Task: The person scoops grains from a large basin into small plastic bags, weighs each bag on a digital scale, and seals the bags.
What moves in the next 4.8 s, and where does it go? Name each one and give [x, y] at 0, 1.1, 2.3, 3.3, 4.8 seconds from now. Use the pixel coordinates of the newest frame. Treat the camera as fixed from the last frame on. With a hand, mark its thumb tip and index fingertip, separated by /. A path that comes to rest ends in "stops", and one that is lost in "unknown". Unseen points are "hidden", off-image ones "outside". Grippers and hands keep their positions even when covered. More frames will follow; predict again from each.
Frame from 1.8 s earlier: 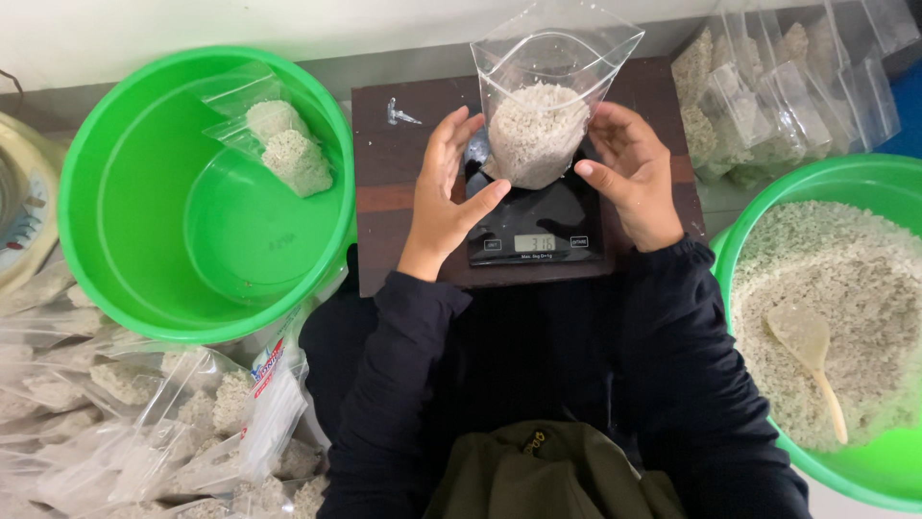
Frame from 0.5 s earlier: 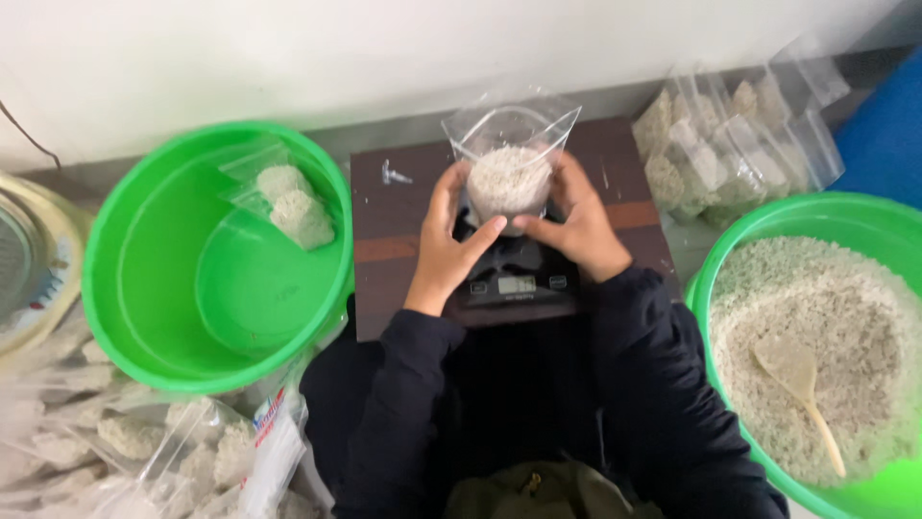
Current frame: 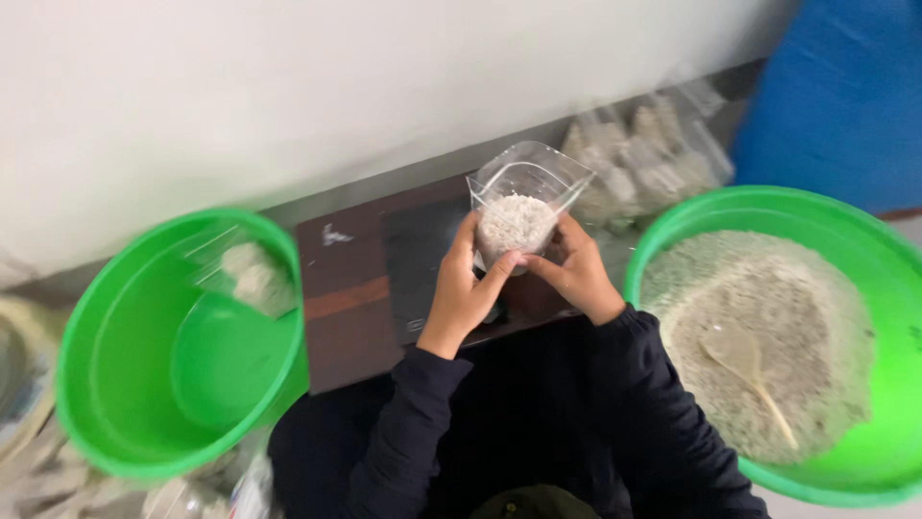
clear zip bag of grains: [519, 216] [720, 324] [729, 301] [761, 271] [529, 204]
cream plastic rice paddle: [746, 372] [746, 372] [738, 368] [760, 348] [763, 369]
left hand: [520, 254]/[482, 207] [690, 343]/[725, 289] [706, 283]/[735, 282] [705, 295]/[738, 249] [521, 262]/[495, 210]
right hand: [517, 260]/[534, 210] [788, 368]/[794, 344] [749, 388]/[746, 392] [759, 356]/[779, 341] [523, 265]/[540, 207]

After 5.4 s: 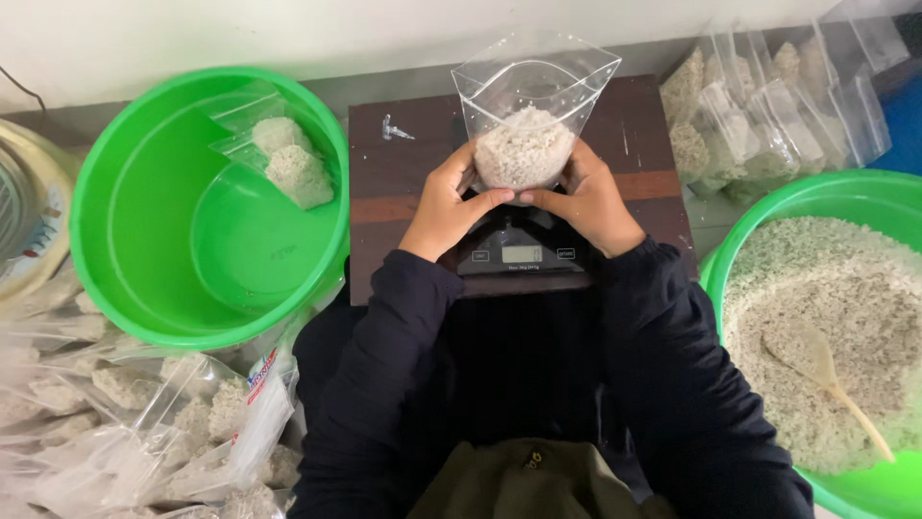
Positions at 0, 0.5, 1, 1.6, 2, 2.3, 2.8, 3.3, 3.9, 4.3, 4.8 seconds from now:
clear zip bag of grains: [527, 137] [526, 140] [526, 140] [526, 140] [514, 134] [505, 135] [622, 171] [874, 275] [867, 280] [841, 297] [830, 327]
cream plastic rice paddle: [823, 375] [823, 375] [823, 375] [823, 375] [823, 375] [823, 375] [823, 375] [823, 375] [782, 356] outside outside
left hand: [520, 195]/[492, 131] [489, 200]/[455, 124] [474, 201]/[441, 140] [473, 190]/[451, 142] [527, 194]/[471, 119] [530, 189]/[469, 112] [645, 233]/[601, 161] [864, 337]/[858, 256] [856, 333]/[848, 262] [822, 336]/[821, 273] [804, 358]/[814, 298]
right hand: [517, 198]/[537, 128] [563, 193]/[586, 113] [589, 179]/[609, 127] [584, 169]/[593, 135] [602, 166]/[603, 143] [771, 211]/[775, 197] [886, 374]/[890, 369] [905, 390]/[918, 387] [786, 380]/[786, 379] outside outside

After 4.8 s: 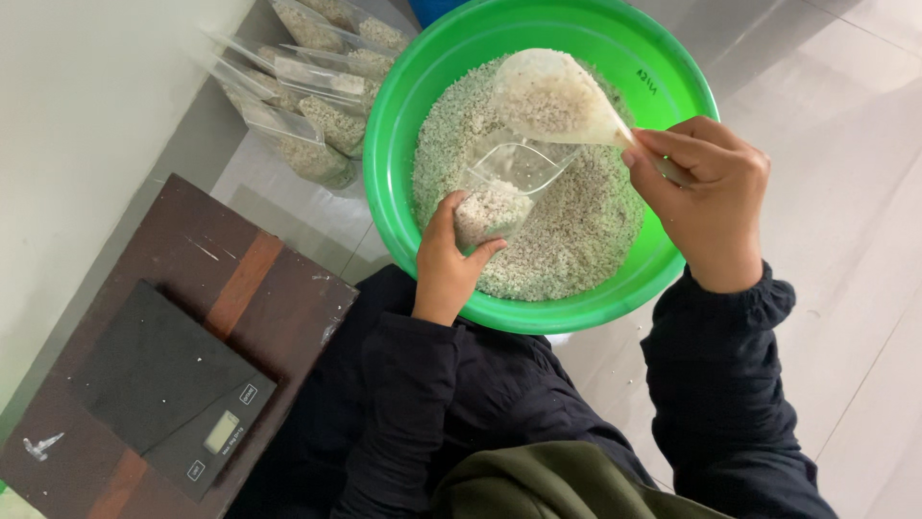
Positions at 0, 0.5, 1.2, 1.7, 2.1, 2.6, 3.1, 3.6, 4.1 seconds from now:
clear zip bag of grains: [497, 199] [493, 198] [490, 199] [504, 212] [457, 193] [167, 297] [82, 366] [94, 376] [88, 391]
cream plastic rice paddle: [588, 118] [586, 121] [610, 119] [587, 164] [573, 192] [558, 220] stops
left hand: [504, 242]/[465, 193] [502, 240]/[462, 194] [499, 241]/[458, 195] [527, 254]/[474, 188] [487, 252]/[420, 178] [196, 373]/[94, 336] [128, 412]/[40, 393] [139, 421]/[40, 407] [104, 466]/[6, 450]
right hand: [629, 146]/[635, 136] [627, 149]/[631, 141] [647, 151]/[640, 168] [524, 267]/[525, 191] [463, 256]/[461, 205] [236, 329]/[204, 289] [132, 404]/[111, 374] [150, 416]/[113, 376] [170, 394]/[114, 339]

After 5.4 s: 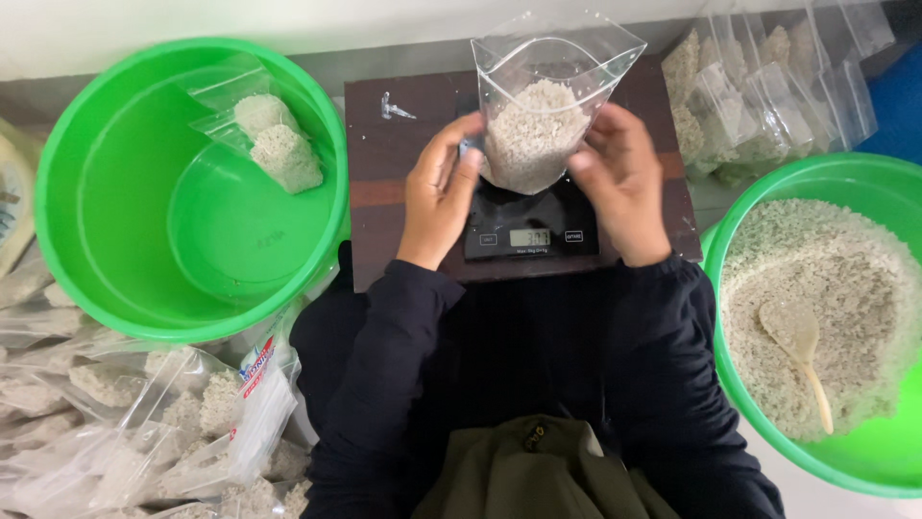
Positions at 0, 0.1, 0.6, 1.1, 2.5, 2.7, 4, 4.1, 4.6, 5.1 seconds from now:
clear zip bag of grains: [540, 120] [543, 110] [692, 157] [819, 267] [811, 299] [813, 297] [728, 169] [699, 158] [544, 118] [543, 127]
left hand: [478, 150]/[482, 125] [515, 164]/[485, 104] [691, 222]/[670, 129] [755, 298]/[827, 241] [767, 313]/[829, 276] [759, 309]/[818, 279] [699, 247]/[679, 153] [675, 236]/[654, 146] [541, 182]/[497, 107] [540, 199]/[497, 111]
right hand: [573, 156]/[598, 106] [537, 158]/[566, 95] [673, 209]/[715, 160] [788, 289]/[815, 261] [725, 315]/[769, 297] [710, 312]/[745, 297] [727, 218]/[763, 175] [702, 203]/[728, 161] [554, 159]/[566, 112] [547, 174]/[563, 118]

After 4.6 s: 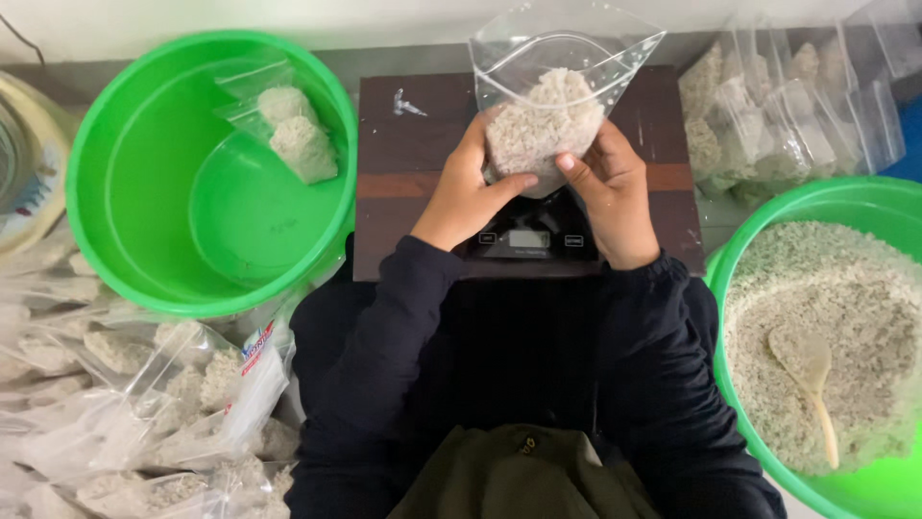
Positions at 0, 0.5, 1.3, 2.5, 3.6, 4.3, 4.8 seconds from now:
clear zip bag of grains: [549, 112] [548, 122] [546, 127] [534, 137] [555, 309] [550, 377] [538, 406]
left hand: [542, 176]/[504, 100] [541, 194]/[504, 104] [518, 201]/[480, 114] [500, 127]/[492, 89] [498, 296]/[487, 273] [486, 386]/[482, 358] [477, 413]/[478, 417]
right hand: [555, 154]/[570, 107] [549, 170]/[569, 114] [575, 163]/[597, 110] [592, 116]/[594, 83] [665, 275]/[674, 252] [646, 351]/[649, 347] [614, 396]/[603, 349]

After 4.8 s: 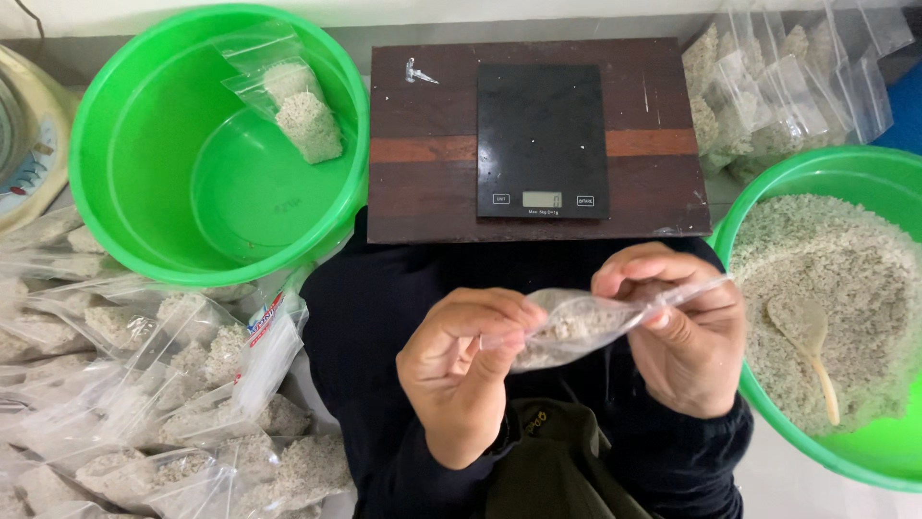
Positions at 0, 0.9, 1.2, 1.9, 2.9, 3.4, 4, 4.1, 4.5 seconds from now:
clear zip bag of grains: [573, 326] [567, 298] [565, 295] [560, 295] [570, 283] [581, 286] [606, 301] [607, 305] [600, 286]
left hand: [517, 330]/[518, 333] [560, 298]/[555, 286] [556, 297]/[556, 291] [553, 295]/[548, 290] [525, 263]/[544, 278] [548, 267]/[554, 282] [583, 282]/[577, 295] [584, 288]/[579, 295] [590, 285]/[579, 299]
right hand: [647, 314]/[632, 275] [596, 305]/[592, 287] [587, 296]/[588, 293] [578, 310]/[578, 275] [588, 285]/[587, 259] [599, 283]/[593, 276] [601, 304]/[598, 288] [601, 297]/[596, 287] [608, 281]/[607, 287]

